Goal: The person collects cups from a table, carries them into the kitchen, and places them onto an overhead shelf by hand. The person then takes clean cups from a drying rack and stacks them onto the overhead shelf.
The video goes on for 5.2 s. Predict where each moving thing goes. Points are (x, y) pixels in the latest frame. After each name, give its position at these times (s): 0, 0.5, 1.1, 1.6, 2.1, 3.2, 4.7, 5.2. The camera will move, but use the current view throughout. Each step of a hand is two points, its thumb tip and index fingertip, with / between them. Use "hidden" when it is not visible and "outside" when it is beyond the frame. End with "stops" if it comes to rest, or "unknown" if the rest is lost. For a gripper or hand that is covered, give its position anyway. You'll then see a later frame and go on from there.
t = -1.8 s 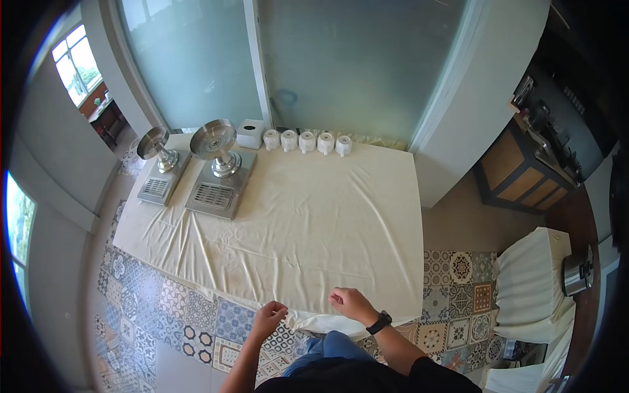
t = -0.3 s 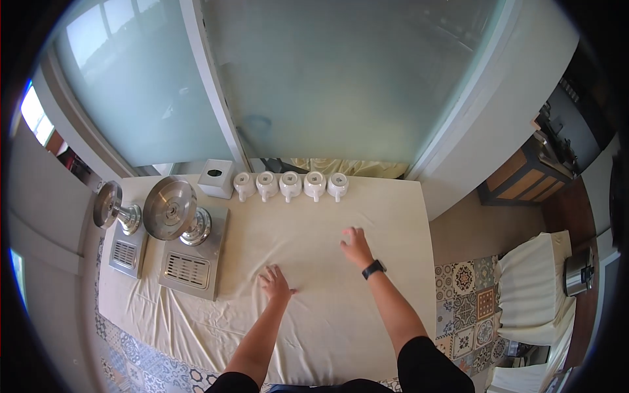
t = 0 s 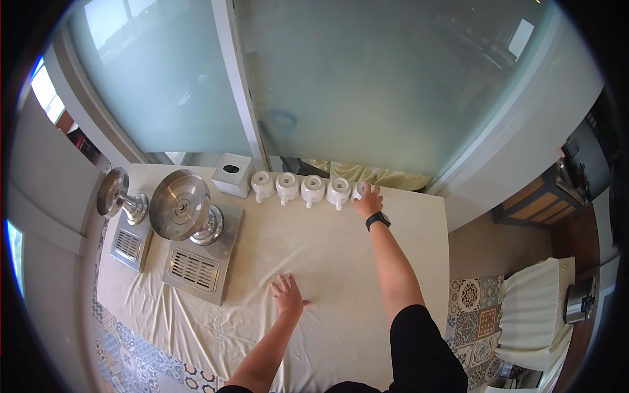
white ceramic cup: (362, 191) (357, 209) (346, 281) (329, 316) (321, 317) stops
white ceramic cup: (338, 191) (338, 191) (338, 191) (338, 191) (338, 191) (336, 189) (347, 280) (349, 320)
left hand: (310, 304)/(288, 274) (311, 305)/(288, 274) (311, 304)/(289, 275) (325, 315)/(319, 304) (312, 315)/(311, 312) unknown
right hand: (356, 200)/(366, 183) (350, 217)/(358, 201) (340, 287)/(346, 272) (336, 310)/(338, 301) (326, 312)/(328, 302) (328, 196)/(337, 180) (340, 288)/(350, 269) (371, 317)/(357, 312)

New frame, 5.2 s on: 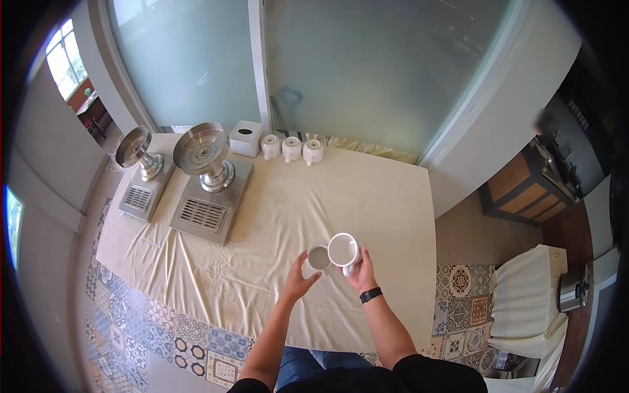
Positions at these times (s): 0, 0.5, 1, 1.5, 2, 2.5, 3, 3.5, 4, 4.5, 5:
white ceramic cup: (343, 251) (329, 257) (326, 254) stops
white ceramic cup: (313, 150) (313, 150) (313, 150) (313, 150) (313, 150) (313, 150) (313, 150) (310, 149) (317, 178) (349, 221) (355, 259)
left hand: (322, 275)/(306, 251) (337, 274)/(322, 244) (327, 268)/(318, 242) (326, 268)/(314, 244) (326, 271)/(314, 243) (320, 274)/(310, 246) (288, 267)/(284, 253) (286, 267)/(284, 254) (287, 268)/(284, 254) (287, 269)/(284, 254) (322, 276)/(314, 251)
right hand: (363, 246)/(350, 245) (349, 249)/(330, 250) (335, 249)/(335, 255) (332, 251)/(331, 255) (334, 255)/(333, 253) (332, 255)/(337, 247) (340, 199)/(348, 187) (302, 151)/(308, 140) (313, 183)/(315, 169) (346, 223)/(355, 210) (383, 256)/(357, 251)

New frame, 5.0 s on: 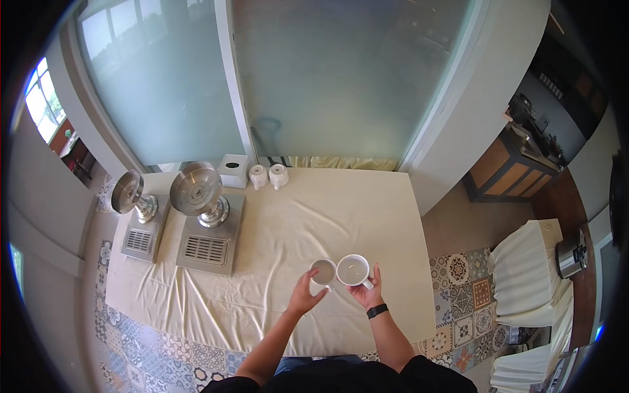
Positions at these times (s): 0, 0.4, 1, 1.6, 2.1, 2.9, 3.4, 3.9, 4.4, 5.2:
white ceramic cup: hidden hidden hidden hidden hidden hidden hidden (329, 390) outside (503, 390)
white ceramic cup: (322, 272) hidden hidden hidden hidden hidden hidden outside outside (511, 392)
white ceramic cup: (353, 270) (335, 273) (326, 264) (326, 267) (325, 269) (343, 284) (364, 315) (367, 388) outside outside
left hand: (326, 290)/(316, 270) (345, 292)/(334, 258) (333, 280)/(328, 251) (328, 286)/(320, 255) (321, 289)/(319, 264) (342, 301)/(332, 278) (361, 332)/(349, 304) outside/(336, 376) outside outside/(509, 381)
right hand: (377, 264)/(353, 263) (345, 267)/(335, 268) (335, 259)/(330, 259) (341, 276)/(340, 276) (334, 280)/(329, 281) (361, 293)/(362, 307) (385, 333)/(383, 343) outside outside outside

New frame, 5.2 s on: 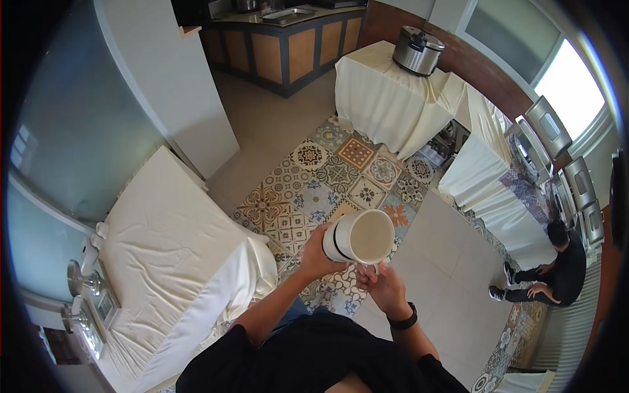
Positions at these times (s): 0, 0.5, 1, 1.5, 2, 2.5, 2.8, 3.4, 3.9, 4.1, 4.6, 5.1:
white ceramic cup: (331, 244) (314, 158) hidden hidden hidden hidden hidden hidden hidden hidden hidden hidden
white ceramic cup: (342, 241) (321, 155) (297, 84) hidden hidden hidden hidden hidden hidden hidden hidden hidden
white ceramic cup: (369, 237) (337, 144) (309, 72) (289, 38) (251, 29) (232, 23) (221, 20) (193, 22) (185, 22) (180, 23) (168, 26) (166, 24)
left hand: (348, 264)/(333, 226) (329, 171)/(315, 147) (307, 91)/(296, 79) (293, 48)/(278, 44) (255, 36)/(244, 35) (235, 29)/(226, 28) (224, 25)/(216, 26) (197, 27)/(191, 26) (187, 27)/(181, 27) (183, 27)/(177, 28) (170, 29)/(165, 30) (167, 28)/(164, 29)
right hand: (382, 262)/(371, 274) (349, 148)/(346, 166) (316, 67)/(315, 75) (298, 30)/(300, 35) (257, 23)/(258, 26) (237, 17)/(238, 19) (226, 15)/(227, 17) (197, 17)/(198, 19) (187, 18)/(188, 19) (183, 19)/(184, 20) (170, 22)/(171, 23) (167, 20)/(167, 21)

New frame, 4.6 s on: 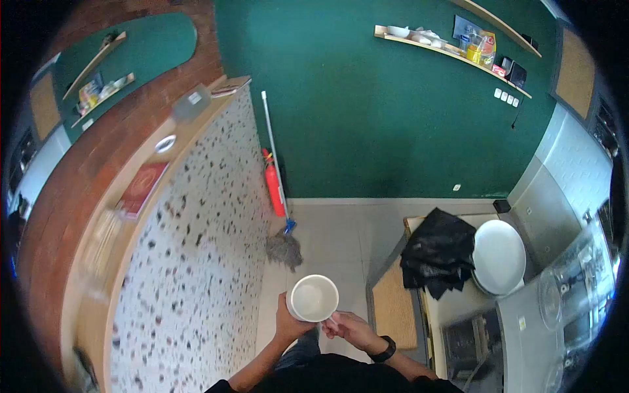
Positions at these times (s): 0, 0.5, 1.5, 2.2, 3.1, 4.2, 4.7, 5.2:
white ceramic cup: (313, 299) (342, 179) (428, 127) (490, 163) (563, 214) (598, 282) hidden hidden
left hand: (319, 317)/(295, 293) (338, 204)/(330, 185) (421, 140)/(426, 134) (481, 168)/(485, 168) (554, 218)/(557, 222) (592, 288)/(592, 288) unknown
right hand: (335, 309)/(337, 326) (353, 175)/(350, 188) (432, 126)/(428, 130) (490, 157)/(484, 156) (564, 207)/(560, 206) (601, 281)/(598, 280) unknown

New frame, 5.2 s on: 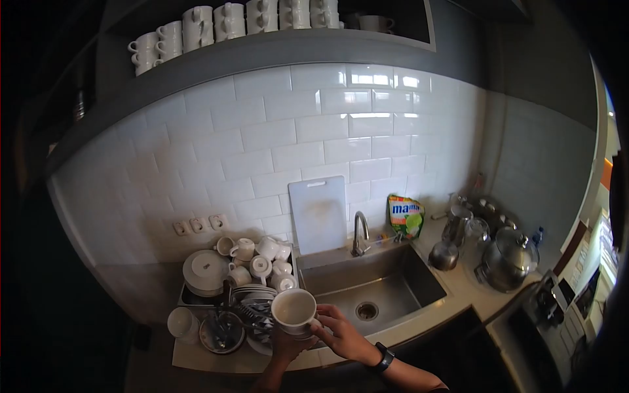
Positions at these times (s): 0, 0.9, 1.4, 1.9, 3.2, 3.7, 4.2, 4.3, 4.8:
white ceramic cup: hidden (303, 288) (280, 295) (258, 305) (250, 313) (256, 307) (262, 278) (264, 276) (273, 278)
white ceramic cup: (294, 309) (316, 205) (371, 1) (363, 20) (350, 27) hidden hidden hidden hidden
left hand: (319, 340)/(300, 314) (328, 310)/(305, 284) (309, 315)/(284, 290) (289, 323)/(262, 304) (285, 328)/(258, 307) (288, 326)/(260, 304) (289, 297)/(251, 278) (290, 295)/(252, 275) (287, 287)/(246, 261)
right hand: (312, 329)/(310, 320) (361, 197)/(352, 211) outside (369, 6)/(368, 9) (349, 19)/(360, 25) (356, 12)/(358, 23) (289, 277)/(292, 275) (291, 275)/(292, 274) (296, 286)/(292, 289)

